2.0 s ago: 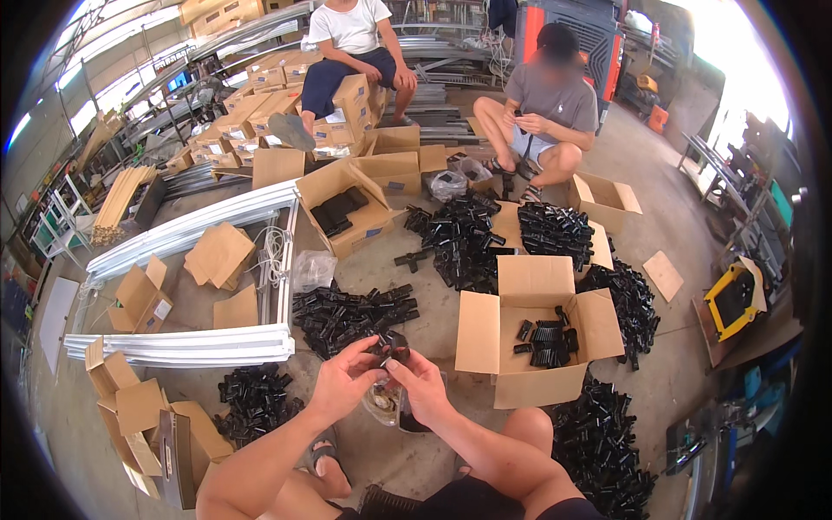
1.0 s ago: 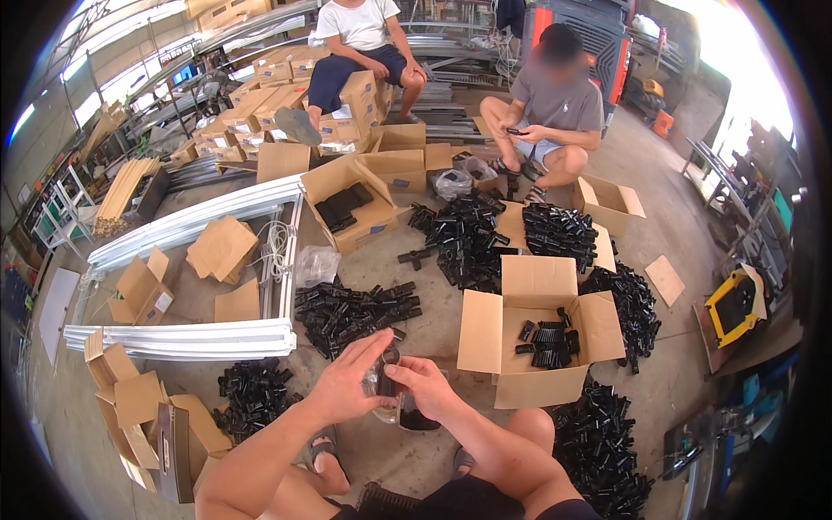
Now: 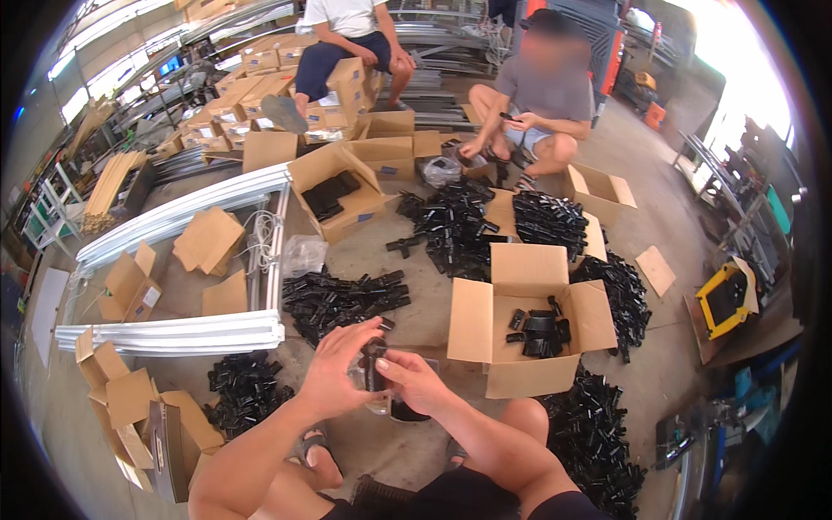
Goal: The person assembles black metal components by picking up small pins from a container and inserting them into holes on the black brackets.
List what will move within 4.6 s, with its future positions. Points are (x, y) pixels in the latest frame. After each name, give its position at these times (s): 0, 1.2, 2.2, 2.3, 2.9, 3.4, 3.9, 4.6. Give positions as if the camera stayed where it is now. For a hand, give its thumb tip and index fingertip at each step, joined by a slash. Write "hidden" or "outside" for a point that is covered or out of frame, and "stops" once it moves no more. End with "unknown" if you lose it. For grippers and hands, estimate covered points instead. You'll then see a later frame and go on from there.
black metal bracket: (373, 363) (361, 362) (367, 369) (366, 367) (361, 366) (367, 370) (389, 345) hidden
left hand: (384, 393)/(377, 335) (381, 400)/(369, 331) (379, 399)/(379, 336) (379, 400)/(377, 336) (372, 386)/(368, 336) (383, 400)/(372, 341) (384, 372)/(374, 343) (280, 379)/(265, 357)
right hand: (376, 359)/(366, 365) (365, 368)/(364, 379) (368, 379)/(361, 384) (367, 378)/(361, 383) (367, 377)/(357, 377) (366, 378)/(364, 384) (381, 357)/(378, 352) (368, 402)/(359, 364)

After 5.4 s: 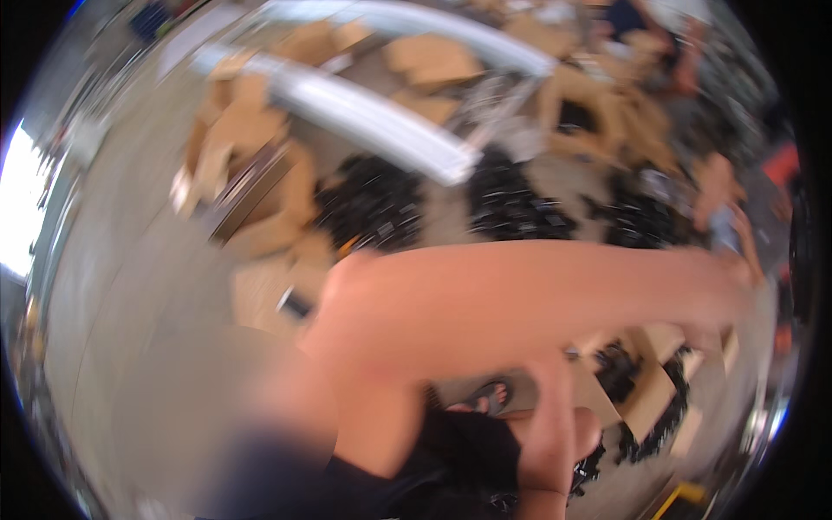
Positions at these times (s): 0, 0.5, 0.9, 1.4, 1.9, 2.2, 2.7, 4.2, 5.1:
left hand: (688, 349)/(691, 327) (534, 276)/(545, 263) (516, 292)/(560, 292) (544, 325)/(609, 314) (579, 317)/(615, 277) (584, 305)/(596, 250) (584, 315)/(586, 315) (577, 281)/(573, 256) (560, 318)/(563, 291)
right hand: (500, 326)/(510, 305) (517, 302)/(538, 278) (491, 306)/(515, 285) (526, 301)/(509, 319) (612, 298)/(583, 286) (601, 301)/(594, 269) (538, 315)/(550, 268) (661, 452)/(658, 395) (594, 486)/(581, 464)

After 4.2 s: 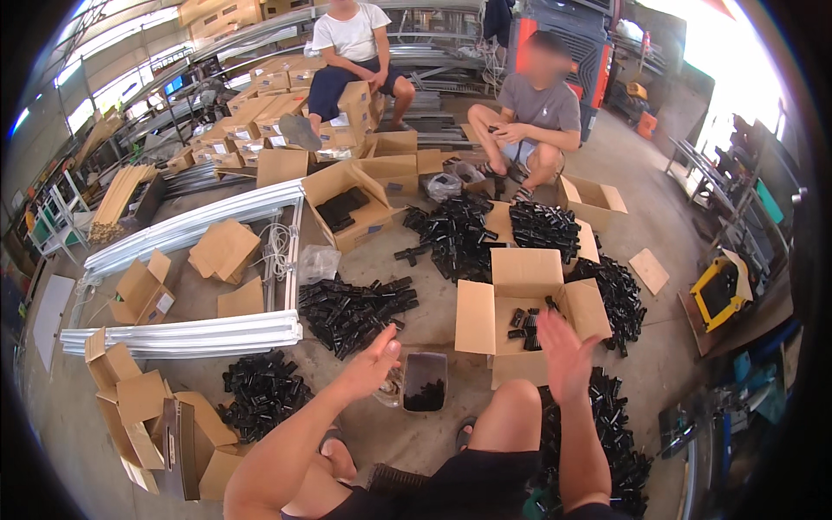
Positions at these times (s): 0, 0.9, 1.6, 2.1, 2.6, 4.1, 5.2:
left hand: (398, 344)/(392, 326) (416, 373)/(410, 351) (382, 398)/(375, 370) (382, 396)/(377, 369) (185, 345)/(175, 328) unknown
right hand: (600, 340)/(551, 321) (589, 409)/(564, 411) (393, 447)/(398, 431) (389, 453)/(389, 432) (389, 456)/(384, 434) (388, 466)/(382, 443) (392, 468)/(385, 443)

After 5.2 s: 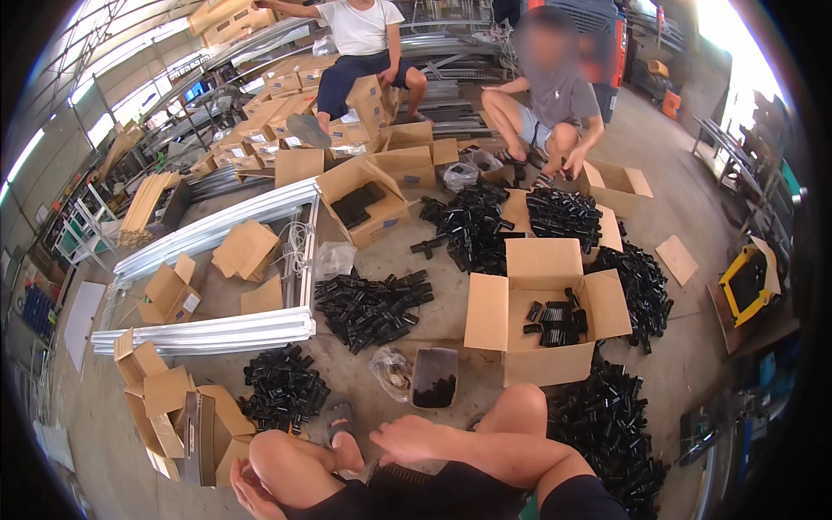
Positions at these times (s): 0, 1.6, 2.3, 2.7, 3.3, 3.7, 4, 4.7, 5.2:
left hand: (240, 478)/(238, 462) (273, 501)/(290, 503) (269, 454)/(278, 457) (285, 477)/(304, 465) (305, 482)/(323, 482) (237, 419)/(247, 420) (335, 391)/(331, 380) (383, 434)/(395, 407) (389, 431)/(396, 416)
right hand: (386, 464)/(381, 440) (391, 464)/(388, 440) (402, 455)/(386, 430) (402, 456)/(386, 432) (394, 464)/(392, 440) (387, 459)/(386, 434) (391, 454)/(391, 432) (372, 453)/(378, 439) (372, 449)/(389, 438)

